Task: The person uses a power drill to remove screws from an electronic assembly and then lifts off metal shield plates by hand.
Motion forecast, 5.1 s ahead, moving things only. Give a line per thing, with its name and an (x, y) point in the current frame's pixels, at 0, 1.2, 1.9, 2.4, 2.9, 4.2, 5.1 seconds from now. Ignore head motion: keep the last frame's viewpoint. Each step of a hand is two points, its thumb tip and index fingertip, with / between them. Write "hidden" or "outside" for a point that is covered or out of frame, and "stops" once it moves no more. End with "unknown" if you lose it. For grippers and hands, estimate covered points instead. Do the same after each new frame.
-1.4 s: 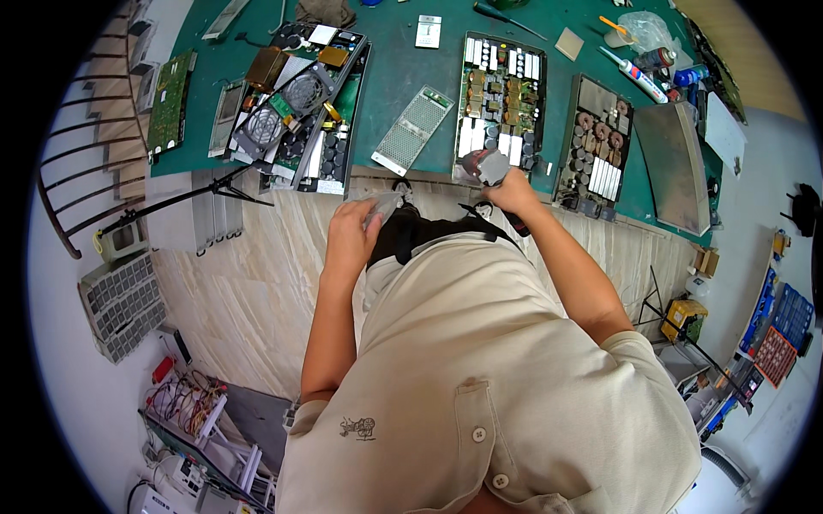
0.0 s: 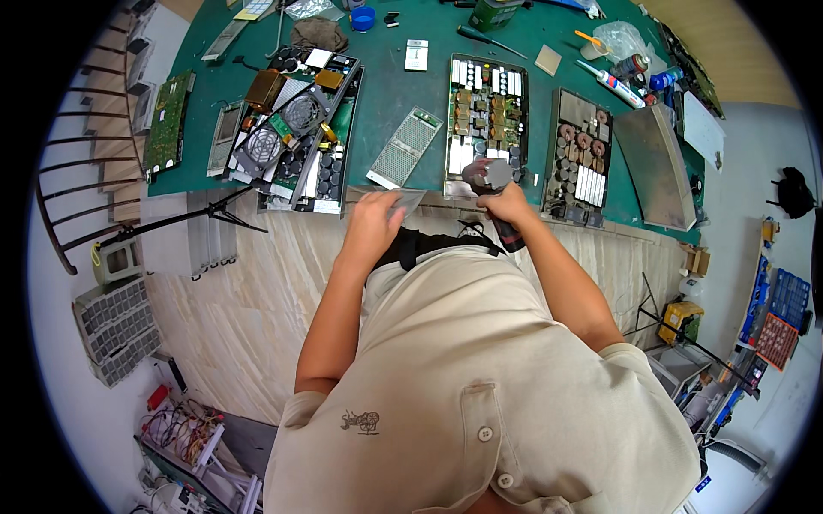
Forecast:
red and black cordless drill: (491, 179) (478, 184) (474, 179) (483, 176) (533, 210) (544, 160) (529, 158)
small clear plastic bag: (405, 203) (398, 209) (401, 204) (401, 204) (427, 200) (415, 192) (409, 186)
left hand: (402, 209)/(399, 195) (393, 218)/(389, 203) (395, 212)/(392, 198) (394, 212)/(391, 197) (424, 209)/(419, 190) (407, 204)/(408, 195) (400, 200)/(400, 190)
right hand: (479, 203)/(485, 193) (470, 208)/(476, 193) (470, 202)/(476, 192) (470, 202)/(479, 196) (517, 242)/(513, 223) (535, 177)/(536, 167) (525, 174)/(527, 163)

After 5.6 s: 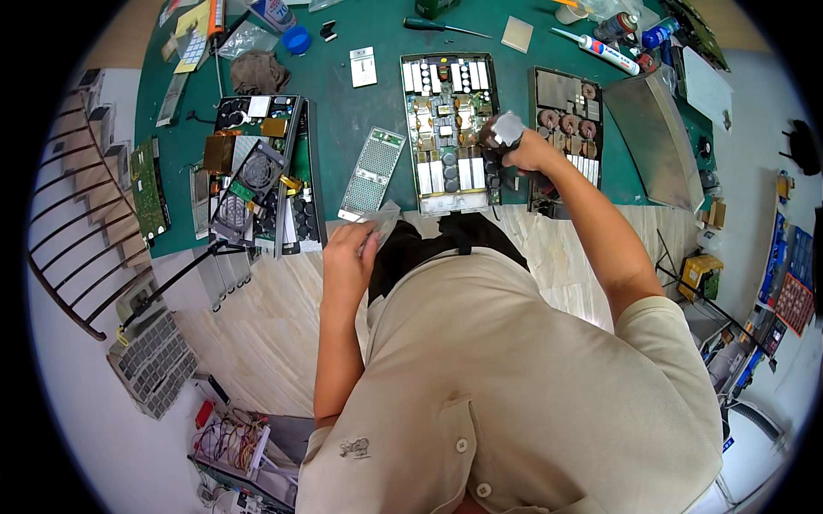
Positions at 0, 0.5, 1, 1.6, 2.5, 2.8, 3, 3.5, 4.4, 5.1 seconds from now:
red and black cordless drill: (502, 135) (497, 147) (494, 143) (501, 137) (517, 146) (513, 145) stops
right hand: (504, 161)/(505, 148) (493, 170)/(500, 166) (493, 165)/(503, 159) stops

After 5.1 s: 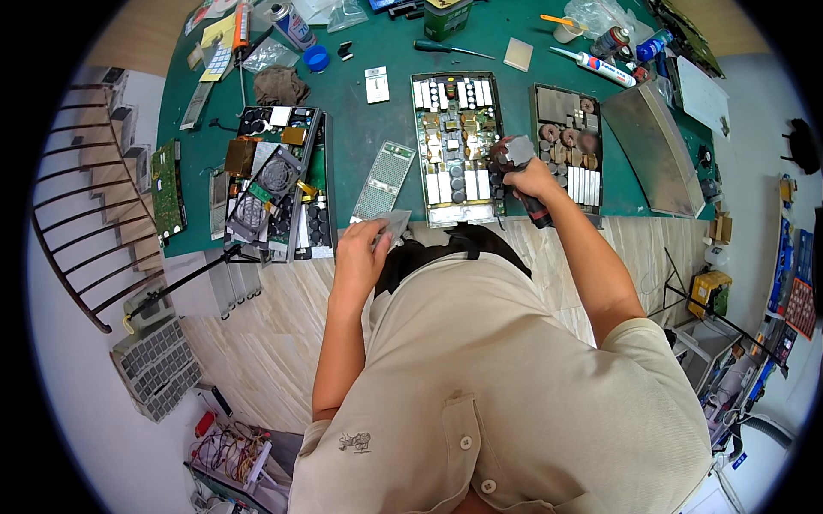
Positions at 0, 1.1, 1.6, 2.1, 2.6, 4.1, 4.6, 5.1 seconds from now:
red and black cordless drill: (513, 155) (511, 156) (513, 155) (524, 158) (532, 200) (532, 184) (527, 178) (529, 173)
small clear plastic bag: (395, 224) (393, 223) (395, 222) (398, 220) (431, 195) (405, 230) (405, 229) (405, 217)
left hand: (386, 235)/(383, 221) (386, 234)/(383, 221) (387, 234)/(384, 220) (388, 231)/(386, 218) (430, 206)/(425, 187) (400, 240)/(396, 229) (399, 238)/(395, 225) (399, 230)/(396, 218)
right hand: (504, 178)/(511, 174) (502, 178)/(509, 175) (504, 178)/(510, 174) (511, 181)/(513, 171) (522, 236)/(516, 214) (523, 205)/(528, 198) (521, 201)/(522, 182) (522, 196)/(522, 177)

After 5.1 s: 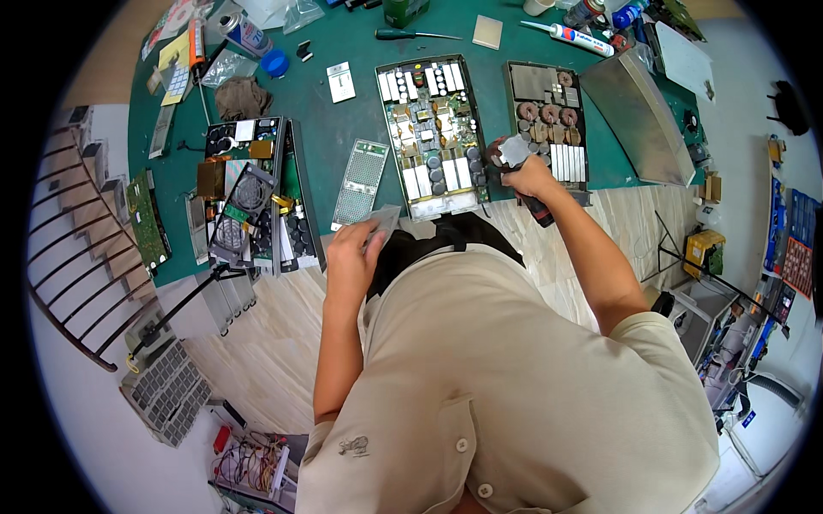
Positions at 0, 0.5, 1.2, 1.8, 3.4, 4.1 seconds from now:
red and black cordless drill: (509, 155) (507, 161) (510, 161) (522, 203) (446, 151) (451, 138)
small clear plastic bag: (385, 221) (380, 220) (377, 223) (420, 208) (371, 235) (365, 232)
left hand: (380, 235)/(375, 223) (374, 232)/(370, 219) (372, 235)/(368, 221) (416, 222)/(409, 201) (368, 248)/(365, 238) (362, 247)/(357, 235)
right hand: (504, 179)/(503, 160) (504, 180)/(504, 159) (504, 184)/(507, 167) (517, 241)/(508, 218) (457, 171)/(454, 157) (450, 164)/(458, 161)

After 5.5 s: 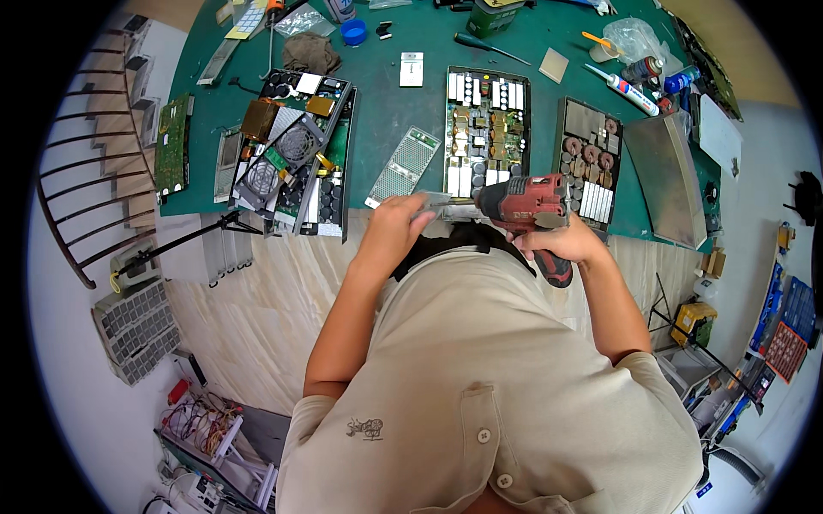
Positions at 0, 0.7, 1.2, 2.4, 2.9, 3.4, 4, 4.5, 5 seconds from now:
red and black cordless drill: (526, 204) (484, 150) (481, 151) (472, 143) (477, 151) (512, 185) (533, 181) (488, 101) (484, 102)
small clear plastic bag: (433, 203) (399, 223) (393, 229) (393, 223) (393, 223) (405, 214) (423, 207) (394, 225) (390, 225)
left hand: (429, 214)/(426, 198) (393, 236)/(391, 222) (387, 239)/(384, 226) (388, 234)/(385, 219) (385, 237)/(382, 222) (399, 224)/(395, 206) (416, 216)/(414, 207) (390, 237)/(386, 223) (384, 236)/(381, 224)
right hand: (520, 245)/(509, 224) (483, 178)/(483, 165) (479, 176)/(481, 165) (469, 170)/(476, 167) (469, 172)/(476, 167) (504, 216)/(496, 194) (524, 214)/(510, 190) (481, 126)/(484, 121) (477, 127)/(482, 123)

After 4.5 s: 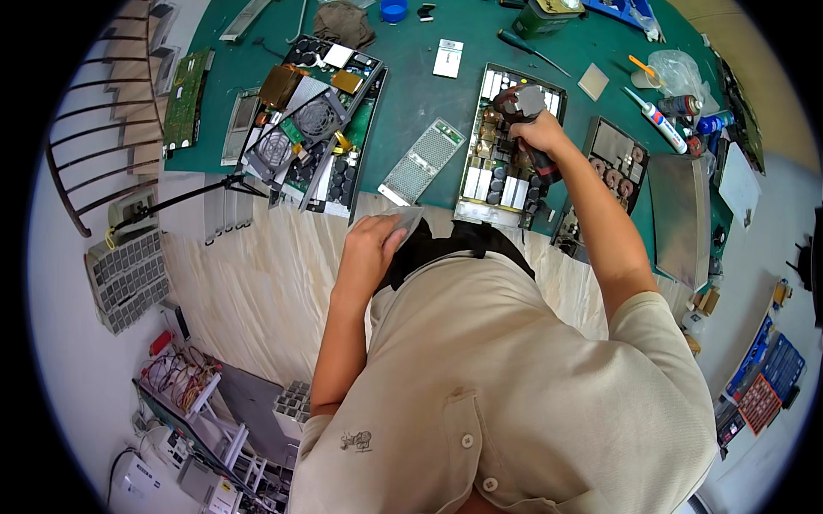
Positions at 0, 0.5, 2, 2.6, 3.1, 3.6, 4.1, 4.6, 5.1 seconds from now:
red and black cordless drill: (522, 107) (518, 107) (492, 92) (500, 91) (508, 96) (515, 101) (516, 101) (509, 98) (505, 90)
left hand: (400, 232)/(399, 217) (395, 231)/(393, 218) (391, 223)/(388, 208) (394, 216)/(391, 203) (394, 220)/(390, 207) (392, 221)/(390, 205) (395, 217)/(393, 201) (390, 224)/(386, 208) (389, 228)/(387, 211)
right hand: (510, 130)/(514, 126) (506, 131)/(511, 126) (497, 119)/(507, 111) (502, 119)/(507, 118) (501, 124)/(510, 118) (506, 128)/(514, 129) (506, 129)/(514, 127) (502, 126)/(511, 123) (500, 119)/(508, 117)

